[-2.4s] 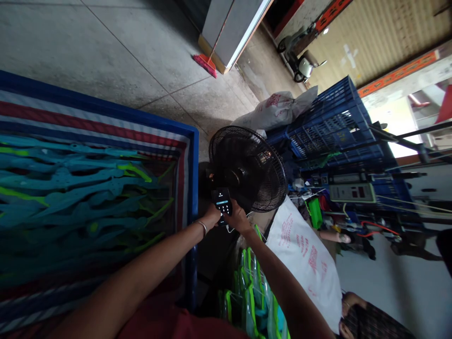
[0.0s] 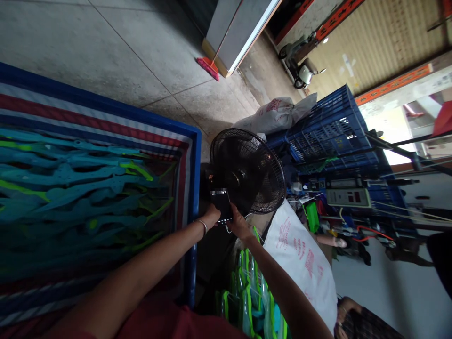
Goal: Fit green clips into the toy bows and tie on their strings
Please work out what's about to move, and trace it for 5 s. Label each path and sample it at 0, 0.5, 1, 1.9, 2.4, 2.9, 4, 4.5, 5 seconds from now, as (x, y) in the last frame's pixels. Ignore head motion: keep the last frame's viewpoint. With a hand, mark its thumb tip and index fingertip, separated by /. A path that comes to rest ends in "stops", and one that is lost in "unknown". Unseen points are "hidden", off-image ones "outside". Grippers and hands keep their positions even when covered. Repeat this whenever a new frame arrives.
right hand: (227, 221)/(228, 201) (229, 222)/(229, 202) (229, 222)/(228, 203) (225, 208)/(228, 204) unknown

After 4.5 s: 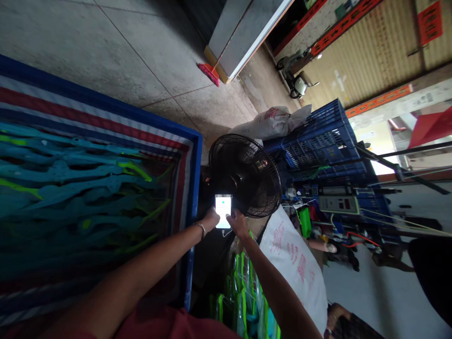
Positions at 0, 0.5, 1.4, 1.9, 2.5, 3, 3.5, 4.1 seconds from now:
right hand: (225, 213)/(228, 212) (227, 212)/(229, 209) (225, 224)/(226, 210) (223, 221)/(224, 214) (225, 223)/(226, 214) (222, 220)/(225, 213) stops

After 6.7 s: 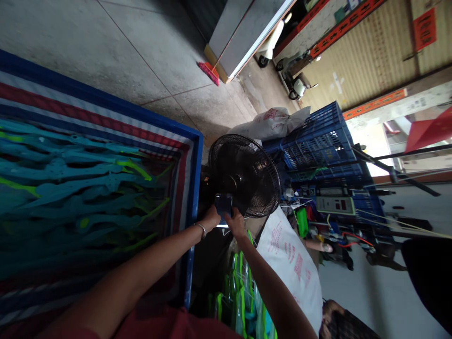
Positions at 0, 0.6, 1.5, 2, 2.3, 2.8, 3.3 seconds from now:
right hand: (224, 210)/(227, 208) (226, 211)/(228, 211) (226, 212)/(227, 210) (225, 212)/(227, 210) (225, 213)/(227, 210) (227, 226)/(227, 206) (226, 226)/(228, 204)

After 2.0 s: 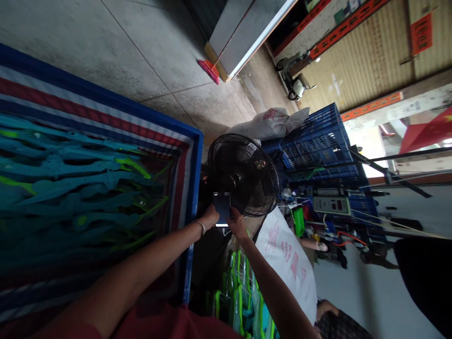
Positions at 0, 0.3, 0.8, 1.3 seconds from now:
right hand: (224, 211)/(226, 209) (224, 212)/(226, 209) (226, 225)/(226, 205) (225, 225)/(227, 203)

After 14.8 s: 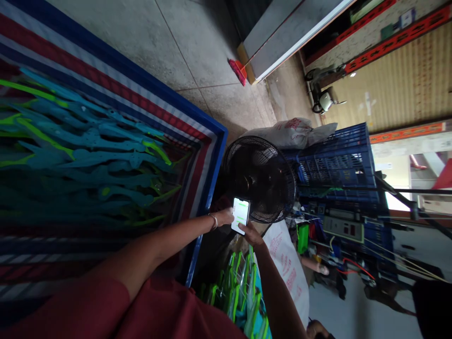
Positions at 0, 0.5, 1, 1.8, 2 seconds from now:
smartphone: (240, 215) (240, 220) (252, 227) (259, 232) (257, 232)
right hand: (237, 220)/(232, 219) (235, 224)/(232, 222) (245, 230)/(244, 229) (248, 239)/(254, 228) (247, 238)/(254, 226)

